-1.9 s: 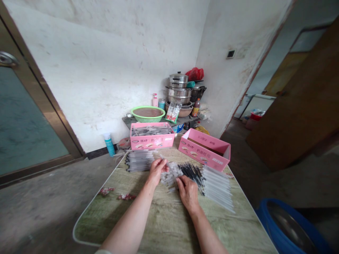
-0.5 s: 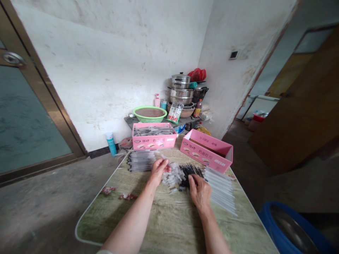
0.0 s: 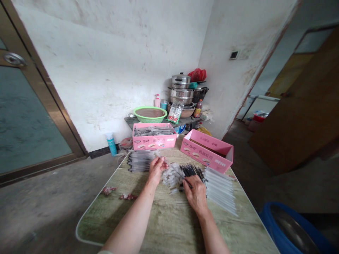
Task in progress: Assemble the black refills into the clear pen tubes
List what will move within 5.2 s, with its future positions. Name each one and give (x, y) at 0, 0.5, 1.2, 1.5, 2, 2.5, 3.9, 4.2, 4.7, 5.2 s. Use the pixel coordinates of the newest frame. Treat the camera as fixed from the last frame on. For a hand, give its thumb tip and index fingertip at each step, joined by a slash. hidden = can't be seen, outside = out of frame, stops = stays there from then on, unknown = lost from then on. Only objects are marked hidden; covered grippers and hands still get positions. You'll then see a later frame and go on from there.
clear pen tube: (163, 163) (170, 164) (178, 175) (177, 175) (178, 176) (183, 185) (174, 177) (199, 174) (217, 178) hidden
left hand: (164, 158)/(164, 159) (172, 163)/(172, 163) (177, 168)/(178, 170) (176, 166)/(175, 170) (177, 167)/(177, 171) (178, 168)/(180, 170) (170, 161)/(171, 165) (176, 170)/(175, 171) (174, 172)/(175, 168) (158, 163)/(160, 157)
right hand: (186, 180)/(183, 182) (197, 176)/(197, 176) (181, 179)/(177, 188) (180, 180)/(180, 187) (179, 180)/(179, 189) (183, 178)/(177, 186) (178, 182)/(178, 186) (199, 174)/(199, 172) (217, 181)/(215, 178) (212, 180)/(211, 176)

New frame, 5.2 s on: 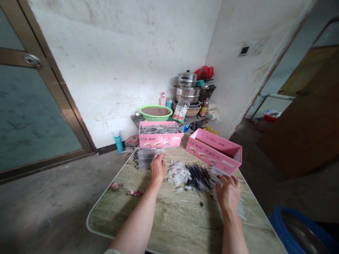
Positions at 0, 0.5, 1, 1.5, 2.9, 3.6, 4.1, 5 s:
clear pen tube: hidden (159, 163) (160, 155) (171, 160) (172, 159) (172, 160) (172, 160) (167, 161)
left hand: (164, 161)/(167, 155) (161, 169)/(163, 167) (165, 155)/(164, 150) (171, 156)/(170, 154) (177, 161)/(178, 163) (178, 160)/(177, 163) (178, 161)/(177, 163) (173, 157)/(172, 160)
right hand: (219, 181)/(218, 177) (217, 179)/(216, 175) (206, 177)/(205, 172) (194, 176)/(188, 184) (190, 177)/(186, 185) (189, 178)/(187, 185) (187, 179)/(188, 187) (187, 183)/(187, 185)

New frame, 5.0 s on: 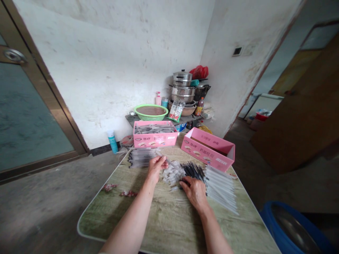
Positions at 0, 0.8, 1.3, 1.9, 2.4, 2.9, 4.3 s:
clear pen tube: (162, 161) (152, 156) (178, 167) (180, 173) stops
black pen refill: (183, 181) (196, 178) hidden hidden hidden hidden hidden
left hand: (167, 157)/(167, 159) (157, 153)/(156, 155) (180, 170)/(183, 167) (177, 164)/(177, 167) (176, 165)/(178, 163) (174, 162)/(173, 166) (175, 163)/(176, 164)
right hand: (181, 182)/(182, 184) (197, 178)/(196, 183) (185, 176)/(181, 186) stops

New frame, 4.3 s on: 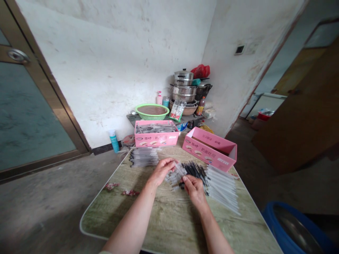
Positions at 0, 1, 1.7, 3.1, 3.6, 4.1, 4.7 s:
clear pen tube: (181, 171) (178, 173) (219, 175) hidden hidden hidden hidden
clear pen tube: hidden hidden hidden hidden (155, 161) (159, 161) (164, 160)
left hand: (176, 162)/(178, 163) (173, 159)/(169, 165) (175, 168)/(177, 165) (157, 166)/(161, 164) (158, 168)/(160, 166) (158, 162)/(160, 161) (161, 153)/(160, 151)
right hand: (184, 176)/(183, 186) (181, 180)/(182, 188) (221, 178)/(221, 176) (208, 174)/(207, 174) (208, 174)/(207, 174) (205, 174)/(203, 174) (189, 176)/(186, 186)

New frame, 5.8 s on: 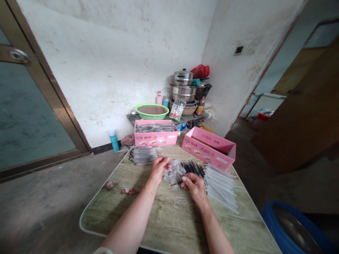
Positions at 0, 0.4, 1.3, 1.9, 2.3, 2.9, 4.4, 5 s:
black pen refill: (181, 178) (181, 177) (181, 176) (181, 176) (182, 176) (181, 176) (185, 176) (197, 172)
right hand: (184, 176)/(183, 184) (183, 176)/(182, 186) (183, 176)/(182, 185) (183, 176)/(183, 186) (183, 176)/(184, 183) (183, 176)/(183, 183) (185, 176)/(183, 179) (197, 172)/(195, 169)

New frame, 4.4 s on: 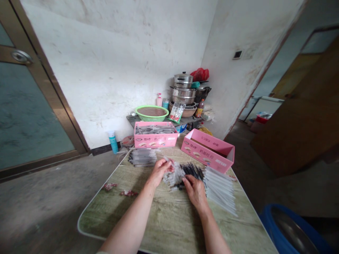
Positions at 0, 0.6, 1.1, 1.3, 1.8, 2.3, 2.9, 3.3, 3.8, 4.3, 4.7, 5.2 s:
clear pen tube: (169, 163) (170, 163) (177, 170) (178, 172) (178, 172) (176, 173) (175, 180) (188, 172) (217, 177) hidden hidden hidden
clear pen tube: hidden hidden hidden hidden hidden hidden hidden hidden hidden hidden (156, 163) (154, 157)
black pen refill: (184, 178) (197, 174) hidden hidden hidden hidden hidden hidden hidden hidden hidden hidden
left hand: (172, 162)/(173, 162) (172, 163)/(174, 163) (172, 162)/(174, 160) (174, 164)/(174, 167) (173, 163)/(175, 164) (174, 163)/(173, 167) (166, 157)/(165, 162) (177, 166)/(179, 164) (179, 176)/(181, 172) (154, 161)/(157, 158) (159, 169)/(161, 167) (155, 152)/(153, 151)
right hand: (184, 178)/(182, 181) (196, 174)/(194, 171) (183, 178)/(183, 187) (182, 179)/(181, 188) (182, 178)/(182, 188) (180, 180)/(180, 187) (178, 182)/(178, 191) (191, 175)/(189, 173) (218, 180)/(217, 179) (209, 176)/(209, 175) (206, 175)/(206, 174) (196, 176)/(194, 174)

